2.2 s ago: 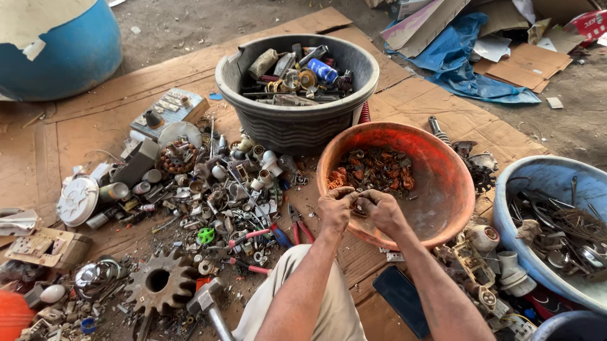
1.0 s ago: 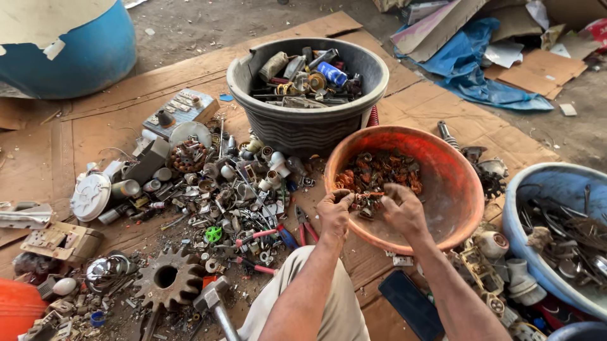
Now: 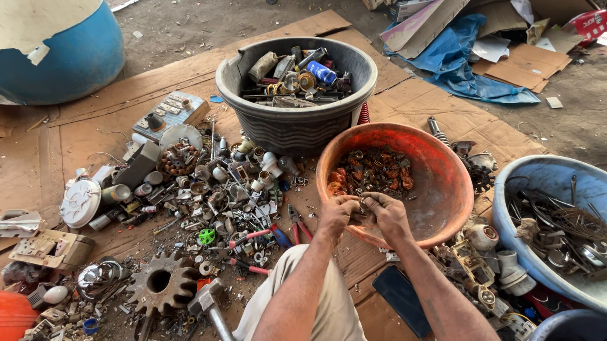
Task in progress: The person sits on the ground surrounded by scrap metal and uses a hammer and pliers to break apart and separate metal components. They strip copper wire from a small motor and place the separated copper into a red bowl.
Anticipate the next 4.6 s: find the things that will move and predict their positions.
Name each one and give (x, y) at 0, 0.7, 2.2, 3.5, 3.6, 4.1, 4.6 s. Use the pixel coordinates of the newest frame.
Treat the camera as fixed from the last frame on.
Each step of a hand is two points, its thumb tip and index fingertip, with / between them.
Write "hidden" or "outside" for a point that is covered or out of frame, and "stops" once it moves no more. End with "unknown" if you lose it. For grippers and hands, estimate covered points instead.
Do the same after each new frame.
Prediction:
small motor part with copper wire: (356, 205) (344, 201) (350, 202) stops
left hand: (357, 203)/(361, 199) (347, 196)/(349, 195) (352, 202)/(343, 192) (354, 202)/(347, 196) (356, 203)/(350, 197) (351, 199)/(343, 194) (351, 199)/(353, 197)
right hand: (368, 200)/(362, 198) (353, 209)/(356, 211) (359, 204)/(354, 198) (366, 198)/(362, 198) (369, 196)/(366, 194) (391, 189)/(388, 187) (361, 201)/(361, 196)

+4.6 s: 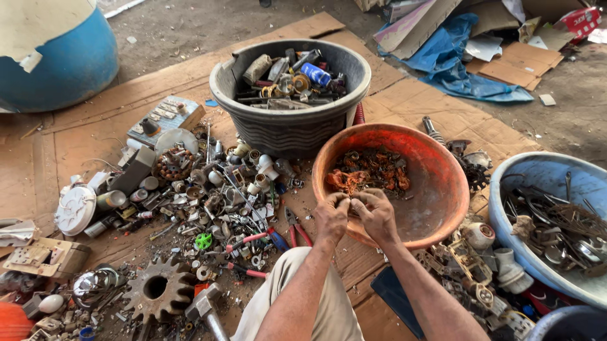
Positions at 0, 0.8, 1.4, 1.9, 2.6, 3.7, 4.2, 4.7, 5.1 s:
right hand: (355, 201)/(355, 196) (361, 197)/(359, 196) (368, 193)/(366, 191) (370, 187)/(366, 184) (378, 195)/(392, 187) (351, 207)/(353, 204) (352, 212)/(354, 214) (357, 210)/(356, 200) (355, 210)/(352, 207)

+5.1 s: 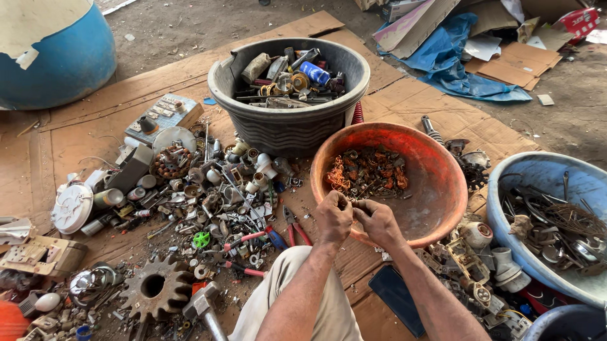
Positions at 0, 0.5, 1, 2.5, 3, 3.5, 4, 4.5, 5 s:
left hand: (348, 200)/(344, 205) (352, 205)/(345, 209) (347, 202)/(344, 204) (345, 196)/(342, 200) (344, 197)/(337, 198) (342, 194)/(332, 194) (341, 196)/(330, 195) (344, 201)/(334, 199) (336, 194)/(327, 192)
right hand: (354, 209)/(351, 207) (359, 209)/(352, 210) (383, 201)/(377, 196) (369, 202)/(364, 203) (354, 202)/(354, 203) (353, 203)/(348, 203) (349, 205)/(351, 207) (356, 195)/(356, 200) (366, 201)/(364, 199)

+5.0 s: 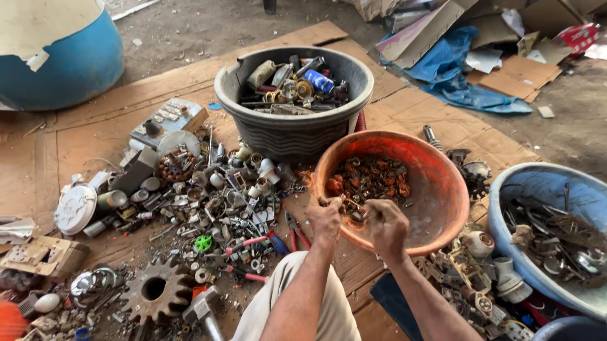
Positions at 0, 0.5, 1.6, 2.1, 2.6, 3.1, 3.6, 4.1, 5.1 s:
left hand: (339, 199)/(330, 197) (344, 200)/(338, 202) (353, 205)/(347, 206) (350, 204)/(344, 212) (349, 208)/(343, 213) (355, 209)/(347, 214) (350, 206)/(345, 211) (342, 208)/(331, 206) (349, 209)/(339, 206)
right hand: (369, 206)/(366, 205) (376, 204)/(373, 201) (364, 205)/(364, 207) (358, 210)/(357, 209) (364, 207)/(363, 208) (369, 206)/(366, 211) (367, 213)/(365, 216) (359, 217)/(357, 215) (387, 210)/(381, 205)

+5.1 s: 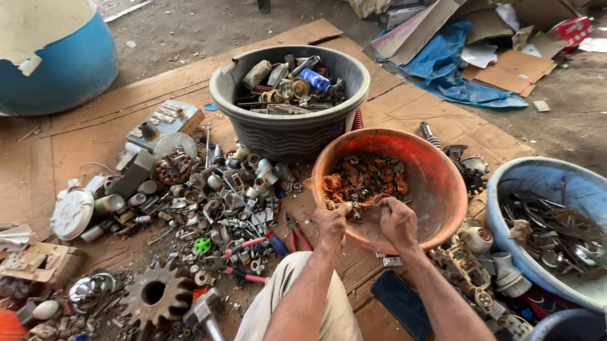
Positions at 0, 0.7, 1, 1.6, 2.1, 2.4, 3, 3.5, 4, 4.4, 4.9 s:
right hand: (386, 205)/(381, 200) (364, 208)/(362, 206) (364, 208)/(365, 207) (380, 204)/(377, 205) (363, 205)/(359, 206) (365, 208)/(363, 207) (369, 206)/(368, 211) (370, 210)/(369, 213) (360, 207)/(356, 207) (357, 216)/(359, 214) (373, 199)/(372, 204)

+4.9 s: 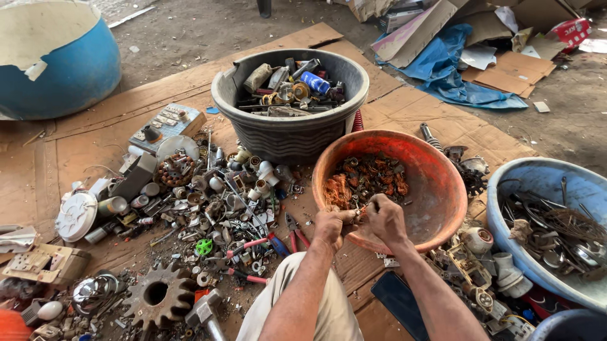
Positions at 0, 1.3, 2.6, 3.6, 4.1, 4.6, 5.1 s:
small motor part with copper wire: (354, 217) (348, 211) (343, 209) (299, 224) (176, 332) (151, 331) (140, 325)
steel-handled hammer: (212, 325) (212, 325) (212, 325) (212, 325) (212, 325) (212, 325) (204, 334)
left hand: (350, 213)/(344, 210) (341, 206)/(336, 200) (333, 199)/(324, 196) (283, 215)/(292, 214) outside/(177, 332) outside/(150, 339) (147, 325)/(150, 322)
right hand: (372, 201)/(371, 206) (377, 199)/(378, 202) (372, 211)/(374, 211) (310, 223)/(309, 219) (186, 319)/(189, 315) (168, 320)/(163, 306) (202, 320)/(207, 329)

